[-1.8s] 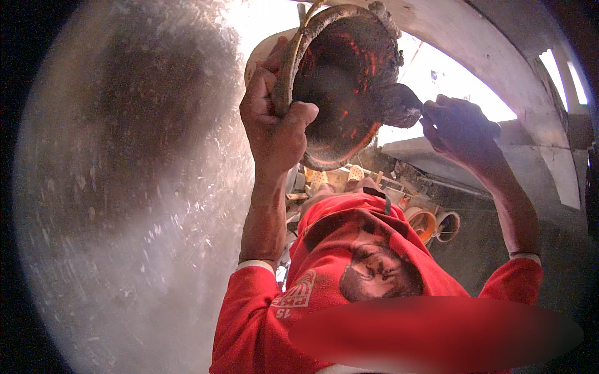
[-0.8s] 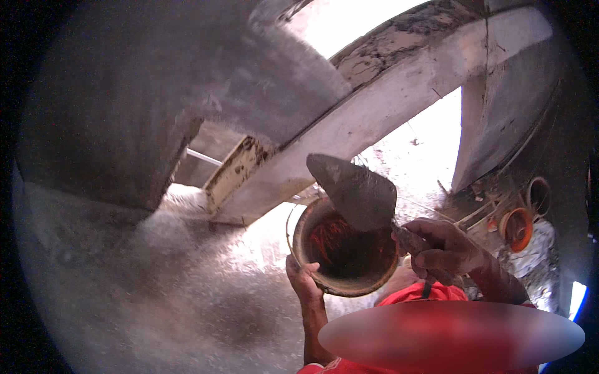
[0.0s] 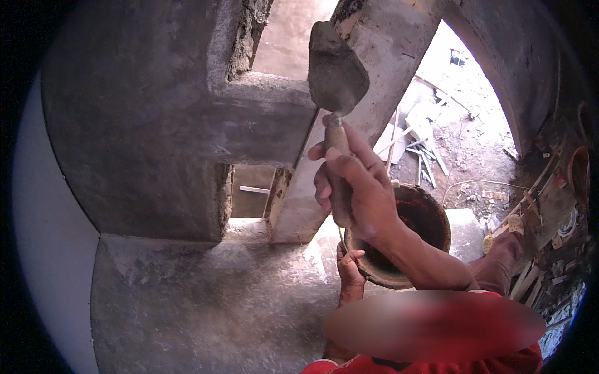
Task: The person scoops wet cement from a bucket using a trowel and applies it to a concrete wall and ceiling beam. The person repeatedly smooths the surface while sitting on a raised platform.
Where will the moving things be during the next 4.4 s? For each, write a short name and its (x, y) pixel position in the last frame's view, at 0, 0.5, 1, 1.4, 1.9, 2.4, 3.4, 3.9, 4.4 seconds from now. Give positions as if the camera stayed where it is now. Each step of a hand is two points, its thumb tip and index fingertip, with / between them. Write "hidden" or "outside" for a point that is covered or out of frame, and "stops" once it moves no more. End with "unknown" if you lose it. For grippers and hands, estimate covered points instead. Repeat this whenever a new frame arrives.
cement-caked orange bucket: (401, 234) (384, 244) (398, 237) (397, 223) (415, 216) (412, 209) (385, 246) (394, 240) (398, 227)
wooden-handled trowel: (337, 89) (489, 120) (330, 141) (435, 218) (439, 236) (422, 233) (492, 113) (283, 145) (428, 228)
left hand: (360, 254)/(352, 239) (355, 259)/(346, 245) (357, 253)/(350, 241) (367, 244)/(359, 228) (388, 234)/(375, 223) (376, 232)/(367, 206) (355, 263)/(345, 252) (354, 260)/(342, 249) (367, 249)/(357, 230)
right hand: (336, 153)/(329, 123) (391, 136)/(416, 113) (350, 229)/(347, 189) (462, 243)/(462, 236) (463, 256)/(461, 253) (448, 252)/(447, 257) (405, 139)/(421, 117) (312, 237)/(307, 200) (458, 249)/(457, 238)

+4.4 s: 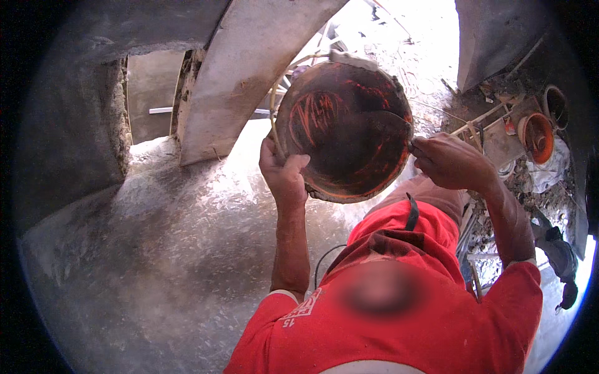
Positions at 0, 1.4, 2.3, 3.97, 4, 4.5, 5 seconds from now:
cement-caked orange bucket: (343, 129) (346, 129) (319, 152) (337, 155) (337, 155) (340, 148) (354, 130)
wooden-handled trowel: (380, 135) (363, 28) hidden hidden hidden hidden (384, 118)
left hand: (303, 158)/(287, 134) (310, 145)/(299, 134) (281, 174)/(269, 162) (303, 176)/(290, 165) (303, 175)/(290, 164) (304, 166)/(292, 157) (310, 156)/(299, 138)
right hand: (420, 164)/(417, 151) (417, 137)/(373, 97) outside unknown

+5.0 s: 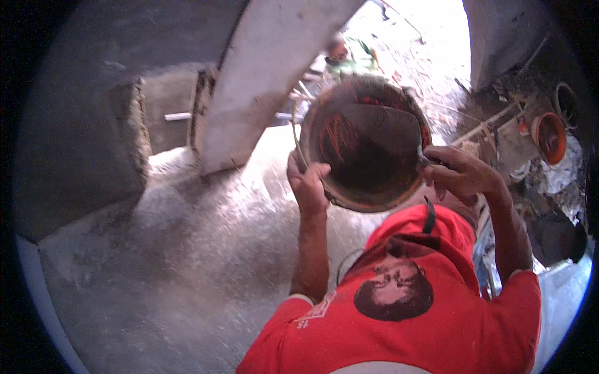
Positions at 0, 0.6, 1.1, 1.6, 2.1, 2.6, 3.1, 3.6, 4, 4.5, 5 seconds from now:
cement-caked orange bucket: (365, 144) (371, 147) (365, 138) (369, 134) (373, 132) (414, 146) (423, 105) (422, 89) (443, 92) (470, 101) (388, 124)
wooden-handled trowel: (393, 133) (380, 141) (383, 154) (399, 129) (405, 151) (415, 160) (416, 125) (441, 131) (490, 127) (459, 162) (475, 21)
left hand: (323, 169)/(312, 152) (331, 176)/(317, 166) (333, 162)/(319, 155) (337, 159)/(330, 147) (344, 154)/(341, 137) (385, 163)/(378, 135) (373, 144)/(349, 108) (373, 125)/(364, 105) (396, 125)/(384, 120) (418, 126)/(407, 109) (346, 139)/(330, 115)
right hand: (427, 168)/(424, 170) (406, 181)/(392, 160) (409, 179)/(399, 169) (424, 174)/(418, 161) (422, 176)/(419, 168) (437, 170)/(438, 179) (460, 171)/(451, 163) (473, 160)/(480, 164) (513, 171)/(521, 168) (500, 203)/(496, 201) (515, 156)/(473, 102)

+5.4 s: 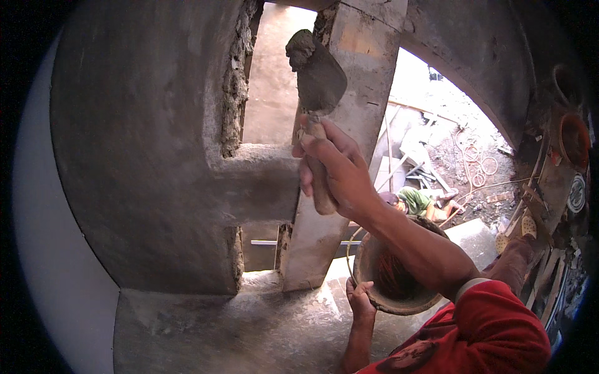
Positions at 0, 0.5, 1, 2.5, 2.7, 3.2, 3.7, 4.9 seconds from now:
cement-caked orange bucket: (397, 269) (389, 282) (394, 281) (440, 220) (432, 217) (409, 240) (407, 273) (413, 278)
wooden-handled trowel: (319, 89) (361, 44) (201, 89) (442, 244) (437, 249) (400, 157) (322, 51) (296, 56)
left hand: (370, 283)/(361, 277) (366, 295)/(356, 289) (365, 294)/(357, 289) (410, 243)/(397, 228) (405, 235)/(392, 228) (375, 250)/(369, 239) (377, 278)/(371, 271) (387, 284)/(380, 279)
right hand: (309, 140)/(299, 121) (322, 96)/(326, 84) (235, 192)/(225, 163) (466, 264)/(470, 264) (467, 262)/(464, 271) (436, 214)/(415, 202) (310, 97)/(304, 79) (289, 82)/(281, 87)

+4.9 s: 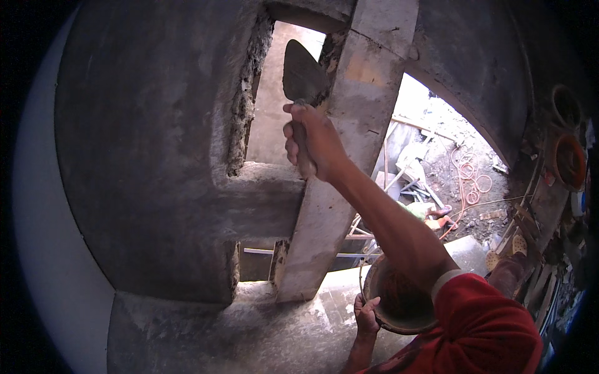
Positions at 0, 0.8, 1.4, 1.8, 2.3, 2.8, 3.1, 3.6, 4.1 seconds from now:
cement-caked orange bucket: (402, 294) (399, 293) (398, 293) (402, 290) (405, 284) (418, 251) (423, 240) (428, 242) (415, 237)
wooden-handled trowel: (303, 82) (286, 66) (286, 72) (313, 77) (423, 79) (426, 215) (332, 34) (355, 42) (488, 70)
left hand: (378, 298)/(370, 294) (374, 303)/(367, 301) (374, 302)/(366, 301) (375, 301)/(368, 298) (375, 297)/(368, 294) (390, 265)/(382, 261) (400, 257)/(392, 252) (406, 259)/(399, 255) (393, 252)/(388, 247)
right hand: (295, 109)/(286, 112) (302, 69)/(279, 76) (305, 87)/(282, 93) (327, 106)/(306, 109) (401, 155)/(399, 129) (458, 242)/(454, 234) (386, 40)/(380, 30) (404, 34)/(391, 28) (509, 120)/(496, 107)

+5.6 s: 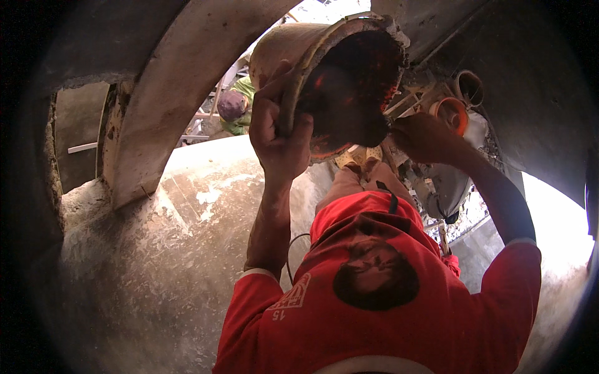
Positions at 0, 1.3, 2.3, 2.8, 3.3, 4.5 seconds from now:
cement-caked orange bucket: (335, 86) (299, 152) (256, 175) (266, 180) (297, 141) (347, 118)
wooden-handled trowel: (367, 127) outside (470, 20) hidden (331, 60) (347, 111)
left hand: (305, 113)/(292, 103) (260, 143)/(252, 136) (219, 193)/(210, 184) (231, 194)/(222, 189) (257, 153)/(246, 145) (308, 131)/(294, 126)
right hand: (397, 140)/(400, 136) (403, 22)/outside outside unknown

